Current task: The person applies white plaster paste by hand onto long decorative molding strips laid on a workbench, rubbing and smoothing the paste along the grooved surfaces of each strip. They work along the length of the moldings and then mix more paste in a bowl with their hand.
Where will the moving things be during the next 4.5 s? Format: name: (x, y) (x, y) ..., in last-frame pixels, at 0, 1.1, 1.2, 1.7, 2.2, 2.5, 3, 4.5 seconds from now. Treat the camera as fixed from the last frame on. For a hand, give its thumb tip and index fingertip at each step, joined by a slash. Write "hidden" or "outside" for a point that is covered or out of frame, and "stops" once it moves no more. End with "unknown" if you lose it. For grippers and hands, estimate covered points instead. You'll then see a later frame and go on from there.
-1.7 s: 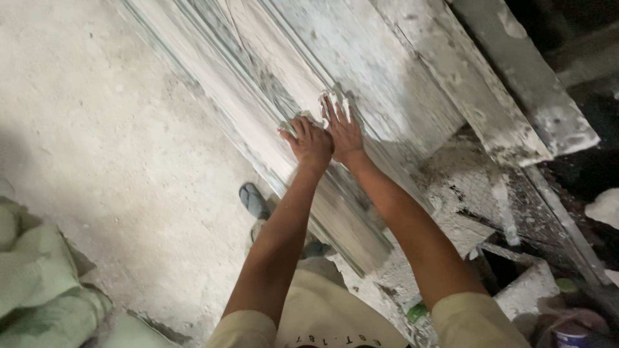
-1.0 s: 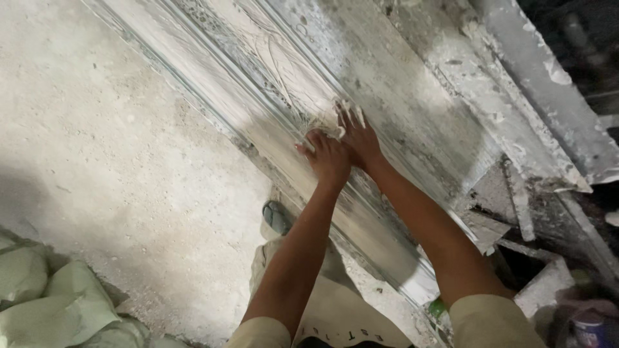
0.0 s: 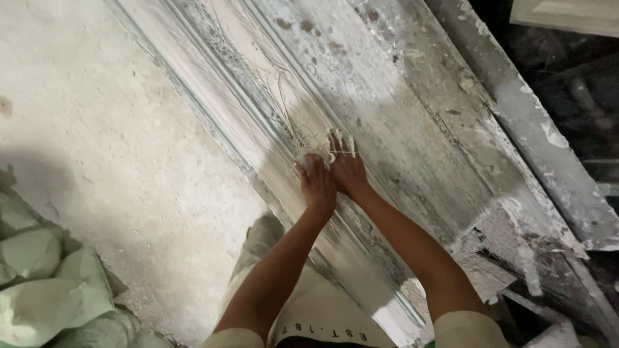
left hand: (325, 173)/(317, 160) (291, 123)/(285, 115) (284, 113)/(278, 108) (228, 17)/(228, 13) (265, 92)/(259, 85) (244, 62)/(238, 55) outside outside
right hand: (322, 154)/(328, 130) (284, 114)/(286, 88) (274, 99)/(275, 74) (254, 46)/(258, 23) (299, 113)/(299, 93) (234, 40)/(239, 13) outside outside

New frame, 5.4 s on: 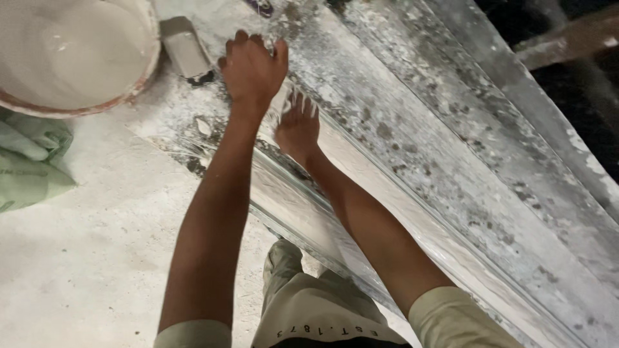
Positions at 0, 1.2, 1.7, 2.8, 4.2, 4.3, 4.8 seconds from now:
left hand: (284, 40)/(263, 49) (522, 326)/(521, 309) outside outside outside outside outside
right hand: (275, 118)/(291, 86) (509, 308)/(526, 289) outside/(590, 347) outside outside outside outside/(581, 344)

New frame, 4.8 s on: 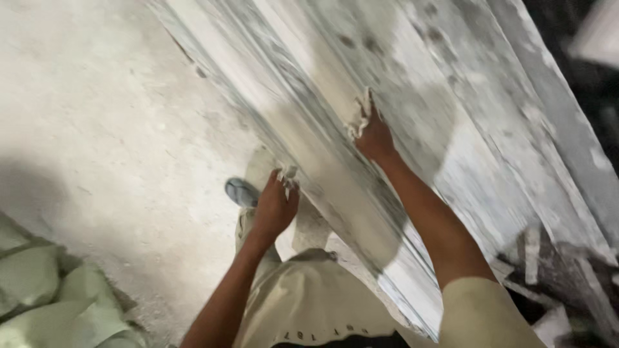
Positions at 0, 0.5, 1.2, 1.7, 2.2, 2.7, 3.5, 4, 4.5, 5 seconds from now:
left hand: (296, 184)/(293, 173) (124, 46)/(122, 33) outside outside outside outside outside outside outside outside
right hand: (346, 125)/(362, 88) outside outside outside outside outside outside outside outside unknown

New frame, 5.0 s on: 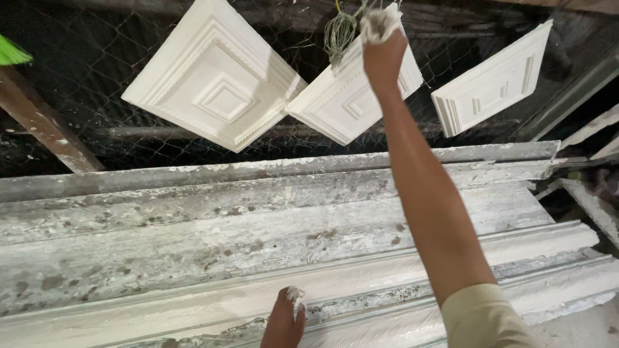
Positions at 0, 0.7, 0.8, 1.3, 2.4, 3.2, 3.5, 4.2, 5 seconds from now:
thin wire loop: (368, 19) (197, 292) (168, 328) outside outside outside outside outside outside
thin wire loop: (368, 19) (196, 282) (166, 313) outside outside outside stops
left hand: (302, 307)/(300, 293) (197, 324)/(192, 311) (164, 346)/(161, 340) outside outside outside outside outside outside
right hand: (365, 30)/(371, 22) (220, 295)/(207, 288) (184, 332)/(170, 330) outside outside outside outside outside outside

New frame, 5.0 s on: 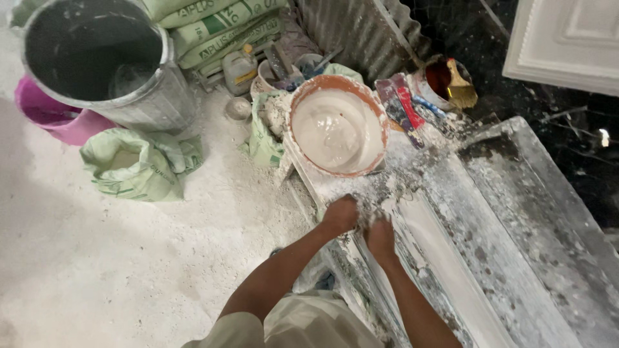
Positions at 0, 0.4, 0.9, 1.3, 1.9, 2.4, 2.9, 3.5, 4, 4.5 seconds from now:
thin wire loop: (366, 209) (365, 210) (364, 209) (349, 206) (353, 221) (365, 217) (373, 224) (368, 218) stops
left hand: (357, 212)/(354, 206) (355, 214)/(354, 211) (357, 219)/(353, 210) (341, 206)/(336, 202) (351, 240)/(354, 233) (367, 249)/(367, 233) (377, 258)/(377, 237) (368, 250)/(369, 237) (369, 252)/(368, 236) (364, 243)/(365, 230)
right hand: (365, 221)/(368, 214) (388, 231)/(391, 223) (386, 231)/(391, 222) (371, 236)/(378, 225) (371, 235)/(380, 226) (377, 244)/(386, 236) (412, 312)/(420, 299) (378, 262)/(390, 248) (374, 274)/(397, 264) (361, 248)/(389, 232)

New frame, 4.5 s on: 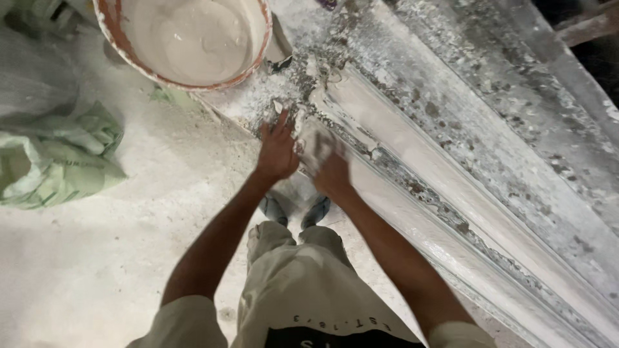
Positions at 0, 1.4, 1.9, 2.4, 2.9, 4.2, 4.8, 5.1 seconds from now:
thin wire loop: (331, 70) (331, 70) (331, 70) (331, 70) (334, 64) (330, 60) (338, 59) (339, 65)
left hand: (301, 147)/(299, 132) (256, 217)/(243, 199) (316, 147)/(307, 134) (368, 186)/(357, 175) (311, 110)/(306, 101) (322, 71)/(316, 76) (330, 69)/(323, 62) (328, 71)/(322, 64)
right hand: (298, 153)/(323, 124) (269, 104)/(265, 87) (377, 73)/(357, 73) (384, 121)/(382, 104) (335, 72)/(339, 58) (321, 82)/(331, 77) (359, 76)/(359, 71) (347, 92)/(356, 95)

